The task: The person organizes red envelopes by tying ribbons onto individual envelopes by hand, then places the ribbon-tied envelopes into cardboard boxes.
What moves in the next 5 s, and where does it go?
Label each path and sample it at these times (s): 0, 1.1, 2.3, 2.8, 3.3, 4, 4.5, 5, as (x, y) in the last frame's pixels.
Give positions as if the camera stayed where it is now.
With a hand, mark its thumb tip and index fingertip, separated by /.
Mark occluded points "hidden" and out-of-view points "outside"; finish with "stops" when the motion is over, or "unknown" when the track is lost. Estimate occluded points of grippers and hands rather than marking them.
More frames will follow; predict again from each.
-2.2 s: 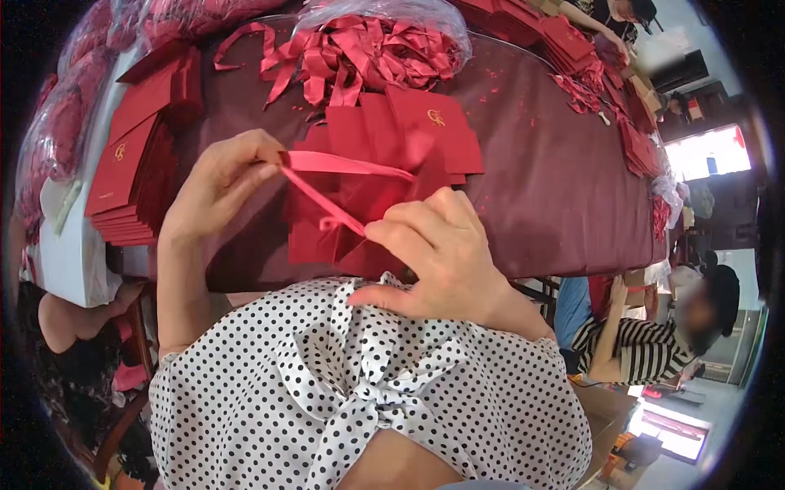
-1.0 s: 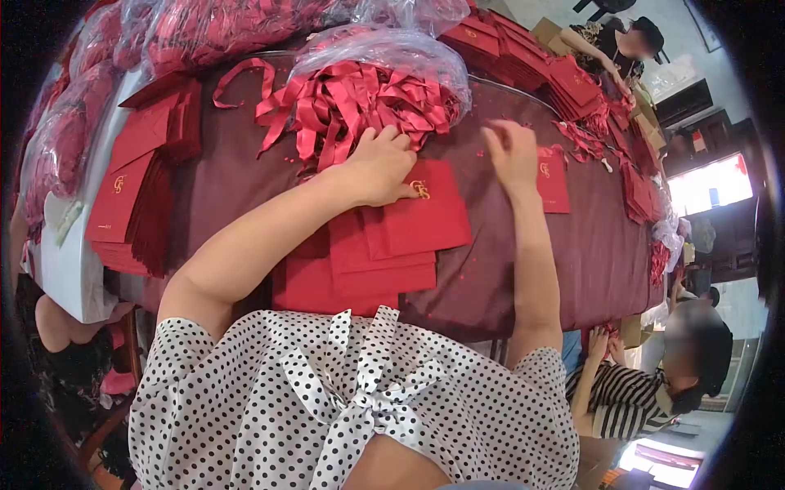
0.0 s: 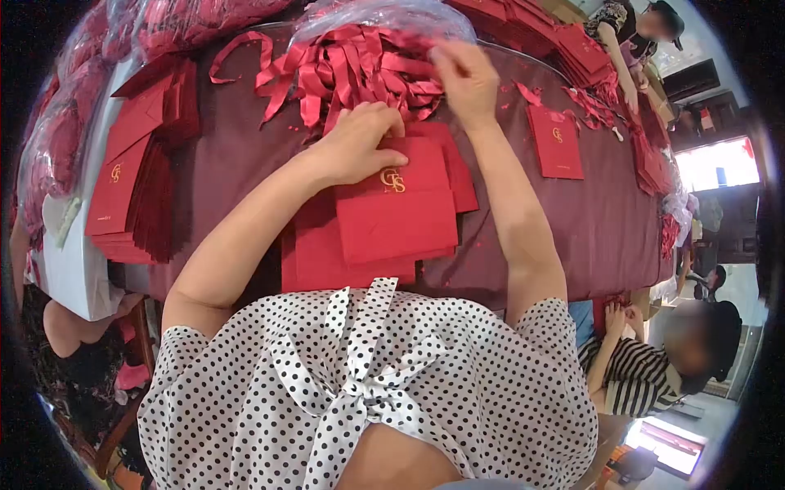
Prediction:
red paper gift bag with gold logo: (395, 202) (368, 228) (377, 239) (375, 243) stops
red satin ribbon: (423, 51) (448, 146) (481, 167) (491, 170) (351, 143) (418, 202) (429, 239) (375, 174)
left hand: (400, 163)/(393, 139) (377, 176)/(383, 173) (376, 172)/(371, 167) (376, 179)/(373, 183) (328, 146)/(322, 143) (345, 216)/(325, 203) (345, 215)/(323, 202) (346, 193)/(353, 206)
right hand: (436, 53)/(439, 45) (409, 172)/(403, 161) (402, 187)/(406, 184) (391, 192)/(398, 177) (396, 200)/(406, 183) (427, 220)/(435, 178) (476, 316)/(481, 287) (381, 218)/(377, 207)

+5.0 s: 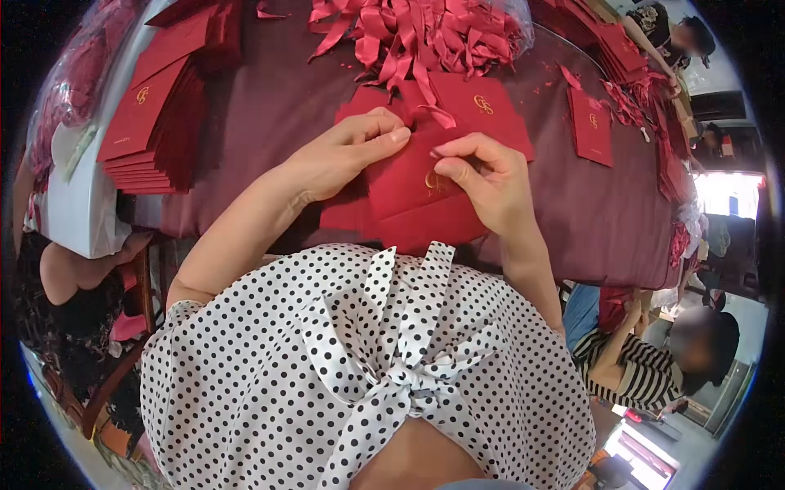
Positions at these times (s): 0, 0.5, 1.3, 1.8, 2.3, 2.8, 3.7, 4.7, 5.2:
red paper gift bag with gold logo: (426, 190) (417, 191) (415, 197) (420, 209) (417, 191) (410, 195) (419, 175) (446, 167) (423, 157)
red satin ribbon: (439, 120) (429, 121) (424, 120) (496, 160) (426, 109) (419, 118) (402, 143) (507, 81) (448, 68)
left hand: (406, 135)/(407, 151) (399, 142)/(390, 156) (394, 129)/(389, 141) (395, 131)/(393, 135) (388, 119)/(392, 133) (386, 129)/(393, 128) (350, 103)/(345, 96) (471, 110)/(479, 101) (427, 86)/(431, 75)
right hand: (439, 166)/(437, 154) (430, 172)/(423, 158) (415, 165)/(416, 155) (418, 172)/(426, 170) (416, 149)/(419, 146) (406, 155)/(412, 142) (421, 228)/(444, 205) (517, 108)/(509, 98) (477, 107)/(475, 103)

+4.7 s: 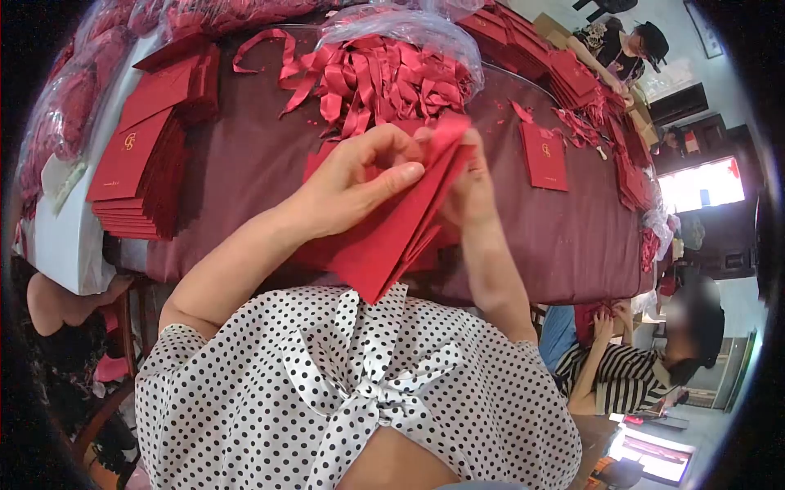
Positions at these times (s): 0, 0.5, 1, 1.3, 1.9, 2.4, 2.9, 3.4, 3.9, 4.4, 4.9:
red paper gift bag with gold logo: (395, 218) (370, 213) (358, 197) (365, 187) (367, 210) (368, 213) (373, 220) (372, 233) (382, 229) (389, 229) (382, 238)
red satin ribbon: (446, 132) (393, 127) (370, 119) (359, 116) hidden hidden hidden hidden hidden hidden hidden
red satin ribbon: hidden hidden (435, 109) (492, 91) (475, 174) (470, 176) (470, 179) (477, 183) (384, 159) (472, 227) (389, 190)
left hand: (411, 166)/(420, 155) (374, 146)/(378, 135) (366, 111)/(339, 116) (360, 134)/(355, 132) (363, 156)/(357, 154) (361, 156)/(359, 150) (368, 165)/(365, 168) (373, 174)/(377, 160) (341, 163)/(338, 139) (354, 202)/(338, 190) (357, 186)/(351, 205)
right hand: (459, 155)/(451, 147) (422, 159)/(420, 155) (435, 131)/(429, 124) (506, 93)/(503, 92) (393, 156)/(394, 149) (385, 155)/(390, 153) (383, 170)/(382, 155) (389, 184)/(393, 169) (404, 184)/(411, 165) (509, 305)/(520, 282) (389, 201)/(385, 180)

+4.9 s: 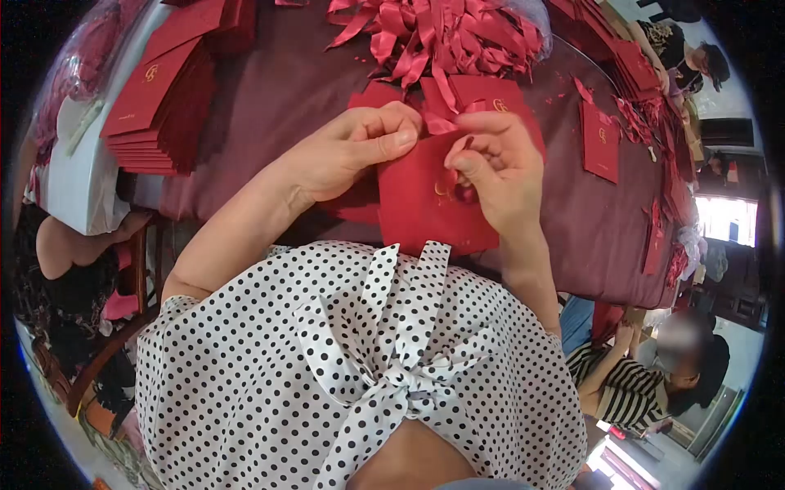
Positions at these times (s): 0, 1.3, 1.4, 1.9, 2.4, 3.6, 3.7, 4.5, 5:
red paper gift bag with gold logo: (432, 196) (421, 202) (418, 201) (436, 200) (658, 133) (602, 154) stops
red paper gift bag with gold logo: (493, 100) (493, 100) (493, 100) (493, 100) (493, 100) (408, 162) (404, 166) stops
red satin ribbon: (451, 141) (434, 113) (427, 113) (503, 123) (680, 95) hidden hidden hidden hidden
red satin ribbon: hidden hidden hidden hidden hidden (584, 77) (577, 102) (496, 106) (450, 113)
left hand: (415, 129)/(403, 152) (403, 148)/(395, 142) (407, 148)/(398, 147) (425, 167)/(424, 157) (421, 75)/(430, 52) (402, 120)/(403, 101) (391, 123)/(393, 105) (395, 116)/(400, 100) (407, 127)/(414, 110)
right hand: (450, 154)/(449, 129) (416, 161)/(425, 143) (413, 160)/(419, 140) (433, 191)/(449, 173) (688, 111)/(691, 125) (678, 145)/(672, 143) (632, 131)/(628, 131) (470, 122)/(478, 112) (444, 115)/(445, 108)

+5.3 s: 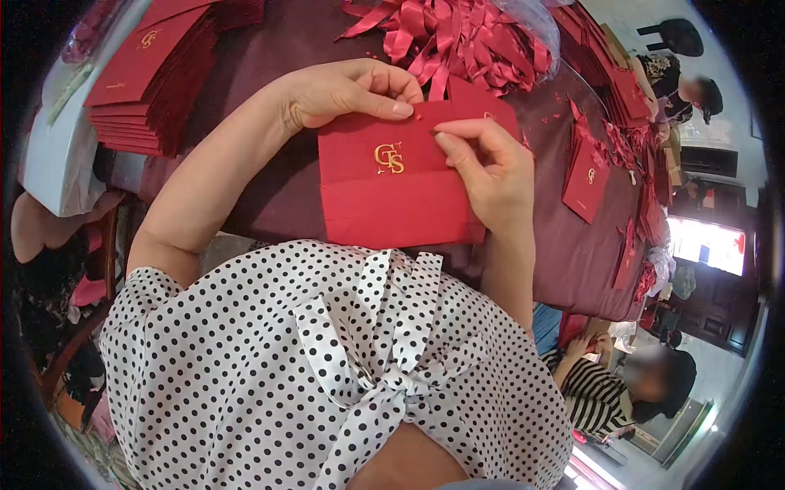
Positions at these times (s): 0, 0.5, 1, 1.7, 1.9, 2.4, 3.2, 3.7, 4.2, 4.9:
red paper gift bag with gold logo: (396, 175) (403, 177) (411, 179) (405, 197) (407, 198) (408, 189) (409, 203) (437, 178) (428, 183) (424, 185)
red satin ribbon: (439, 130) (466, 141) (467, 145) (469, 151) (469, 153) (420, 108) (519, 226) (461, 139) (454, 167) (422, 130)
left hand: (409, 123)/(415, 116) (419, 112)/(417, 113) (424, 116)/(419, 117) (419, 146)/(426, 138) (418, 156)/(419, 146) (363, 54)/(364, 29) (401, 161)/(393, 143) (432, 108)/(410, 119) (422, 105)/(423, 117) (413, 87)/(402, 111)
right hand: (443, 140)/(444, 131) (442, 125)/(446, 120) (449, 142)/(448, 121) (433, 150)/(449, 134) (436, 153)/(451, 135) (445, 151)/(462, 132) (516, 292)/(533, 265) (460, 133)/(459, 124) (445, 136)/(443, 132) (428, 135)/(428, 130)

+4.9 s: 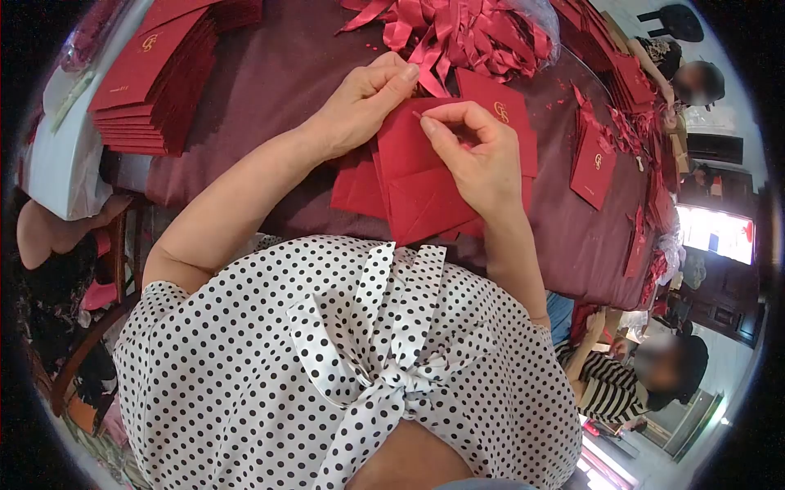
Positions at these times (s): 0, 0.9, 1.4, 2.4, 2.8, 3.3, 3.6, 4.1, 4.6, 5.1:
red paper gift bag with gold logo: (428, 174) (418, 172) (426, 180) (449, 169) (502, 145) (431, 181) (434, 183) (437, 164) stops
red satin ribbon: (423, 118) (438, 97) (448, 84) (457, 95) (578, 82) (456, 137) hidden hidden hidden hidden
red satin ribbon: hidden hidden hidden hidden hidden hidden (479, 72) (548, 29) (468, 118) (554, 165)
left hand: (412, 75)/(401, 100) (421, 95)/(401, 94) (412, 99)/(403, 105) (417, 46)/(417, 40) (466, 51)/(462, 54) (436, 134)/(431, 112) (445, 136)/(431, 119) (443, 116)/(426, 105) (436, 115)/(423, 105) (444, 117)/(435, 110)
right hand: (429, 123)/(430, 118) (418, 124)/(424, 120) (425, 138)/(439, 119) (443, 172)/(488, 157) (583, 115)/(566, 89) (507, 129)/(496, 94) (487, 64)/(488, 48) (547, 14)/(544, 9) (470, 132)/(470, 118) (467, 125)/(475, 120)

